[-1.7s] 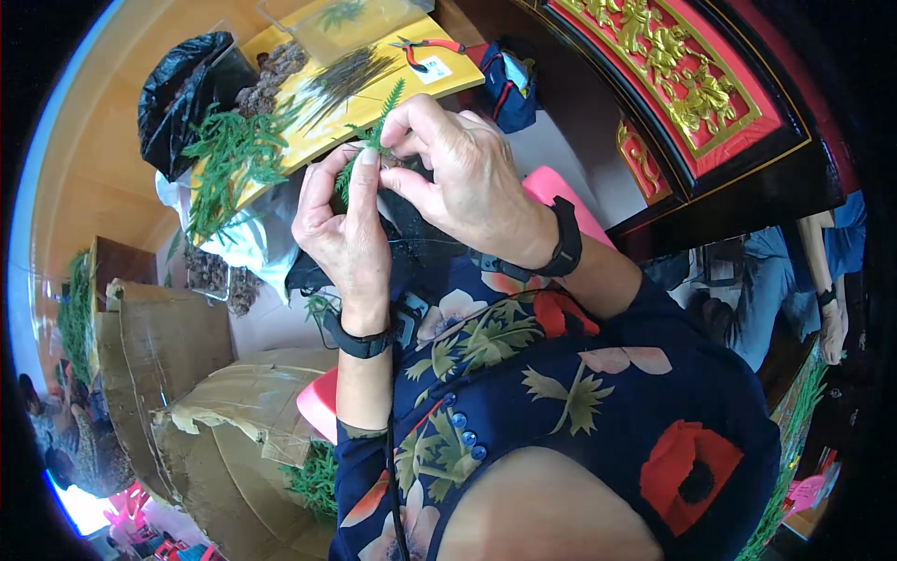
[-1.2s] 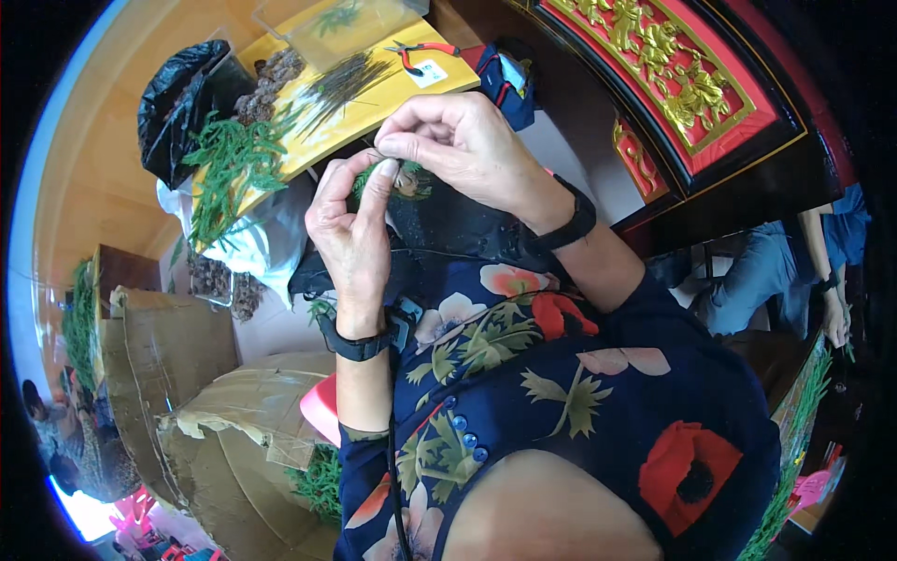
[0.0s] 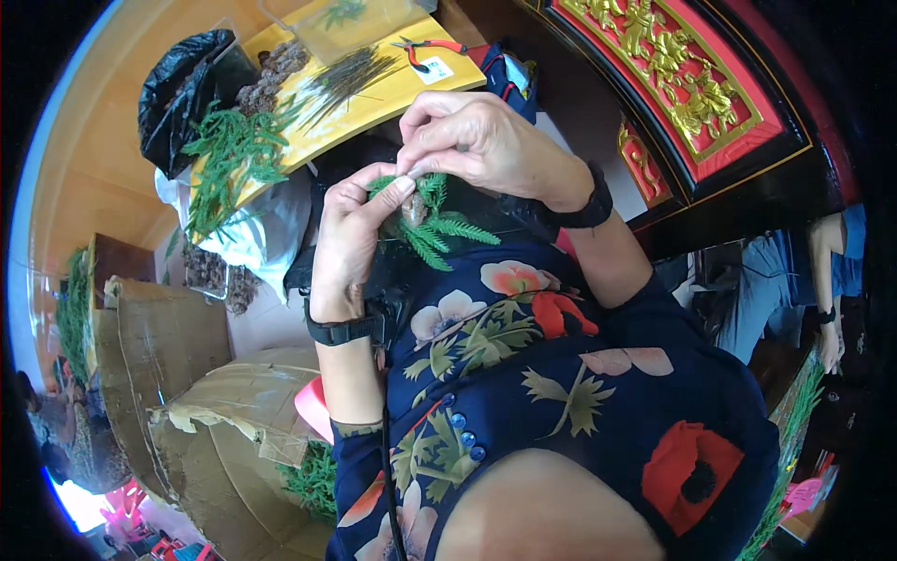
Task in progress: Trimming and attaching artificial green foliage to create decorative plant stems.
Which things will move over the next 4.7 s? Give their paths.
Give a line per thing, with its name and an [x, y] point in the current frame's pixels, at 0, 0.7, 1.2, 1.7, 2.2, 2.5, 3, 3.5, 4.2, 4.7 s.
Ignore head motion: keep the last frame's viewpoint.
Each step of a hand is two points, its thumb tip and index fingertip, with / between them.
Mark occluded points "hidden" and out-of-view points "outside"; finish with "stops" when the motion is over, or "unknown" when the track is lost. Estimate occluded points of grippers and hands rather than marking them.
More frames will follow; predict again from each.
green artificial sprig with pine cone: [425, 217] [417, 181] [408, 182] [377, 185] [368, 198] [368, 199] [371, 199] [359, 198] [369, 202] [385, 204]
red and black needle-nose pliers: [419, 49] [419, 49] [419, 49] [413, 49] [409, 52] [409, 55] [410, 66] [413, 111] [444, 94] [398, 147]
left hand: [411, 181]/[418, 177] [401, 173]/[395, 167] [389, 166]/[380, 163] [347, 165]/[350, 161] [317, 182]/[321, 173] [320, 182]/[324, 176] [328, 184]/[332, 177] [305, 184]/[310, 177] [327, 184]/[329, 177] [348, 181]/[353, 175]
right hand: [423, 169]/[409, 164] [415, 153]/[421, 150] [399, 152]/[406, 149] [406, 73]/[440, 43] [413, 64]/[431, 53] [411, 64]/[429, 56] [416, 78]/[431, 75] [417, 131]/[430, 125] [430, 118]/[438, 120] [416, 156]/[394, 135]

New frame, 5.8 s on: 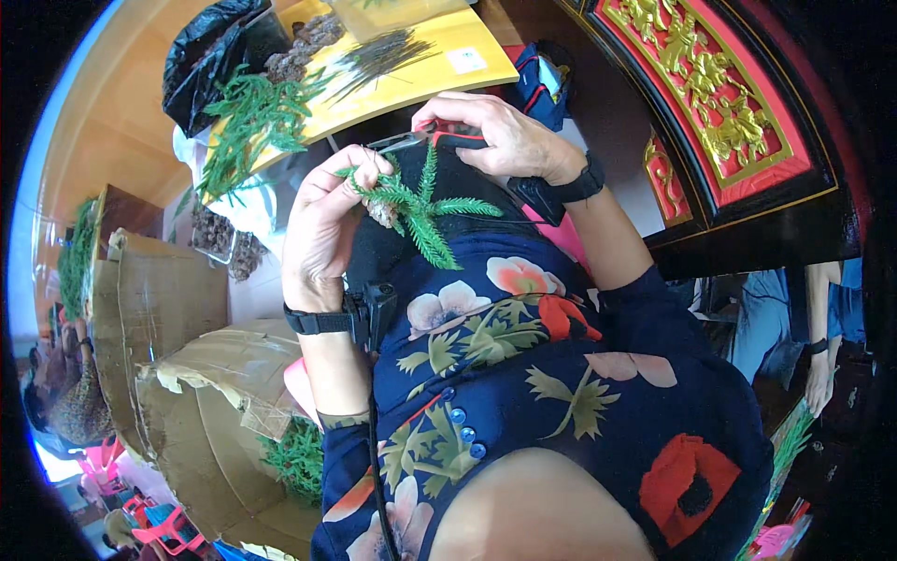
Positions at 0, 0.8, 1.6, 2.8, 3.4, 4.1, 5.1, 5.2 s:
green artificial sprig with pine cone: [406, 205] [407, 211] [385, 222] [390, 201] [393, 198] [396, 193] [360, 200] [362, 200]
red and black needle-nose pliers: [436, 136] [435, 142] [431, 136] [428, 131] [420, 134] [440, 126] [395, 153] [394, 153]
left hand: [370, 170]/[376, 174] [375, 168]/[385, 168] [340, 169]/[355, 162] [350, 160]/[361, 149] [362, 153]/[367, 144] [365, 145]/[374, 138] [326, 167]/[333, 159] [327, 168]/[334, 161]
right hand: [453, 152]/[424, 127] [446, 154]/[435, 139] [447, 150]/[424, 127] [444, 141]/[426, 111] [440, 146]/[439, 127] [452, 143]/[449, 127] [416, 167]/[421, 148] [413, 169]/[419, 151]

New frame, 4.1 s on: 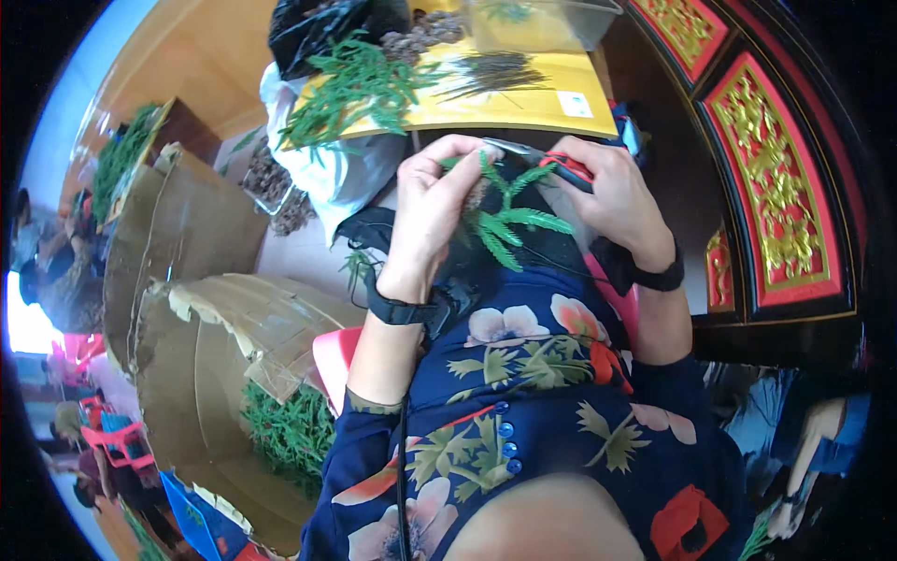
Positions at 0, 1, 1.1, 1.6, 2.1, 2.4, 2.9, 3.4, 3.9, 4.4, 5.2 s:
green artificial sprig with pine cone: [496, 206] [461, 200] [462, 202] [462, 205] [411, 186] [392, 169] [416, 166] [427, 175] [432, 186] [441, 200] [447, 197]
red and black needle-nose pliers: [549, 160] [502, 169] [501, 168] [493, 169] [413, 140] [417, 106] [453, 138] [461, 152] [464, 155] [473, 157] [479, 160]
left hand: [483, 153]/[492, 149] [440, 158]/[447, 154] [440, 160]/[447, 155] [441, 161]/[447, 153] [377, 162]/[377, 171] [356, 151]/[356, 146] [402, 149]/[390, 139] [415, 157]/[401, 145] [417, 160]/[409, 153] [430, 168]/[424, 159] [434, 167]/[428, 160]
right hand: [555, 179]/[556, 163] [517, 189]/[525, 173] [514, 190]/[523, 175] [511, 187]/[518, 174] [435, 107]/[428, 99] [455, 113]/[443, 88] [470, 171]/[460, 148] [481, 186]/[464, 158] [480, 184]/[470, 156] [494, 184]/[486, 158] [493, 187]/[494, 161]

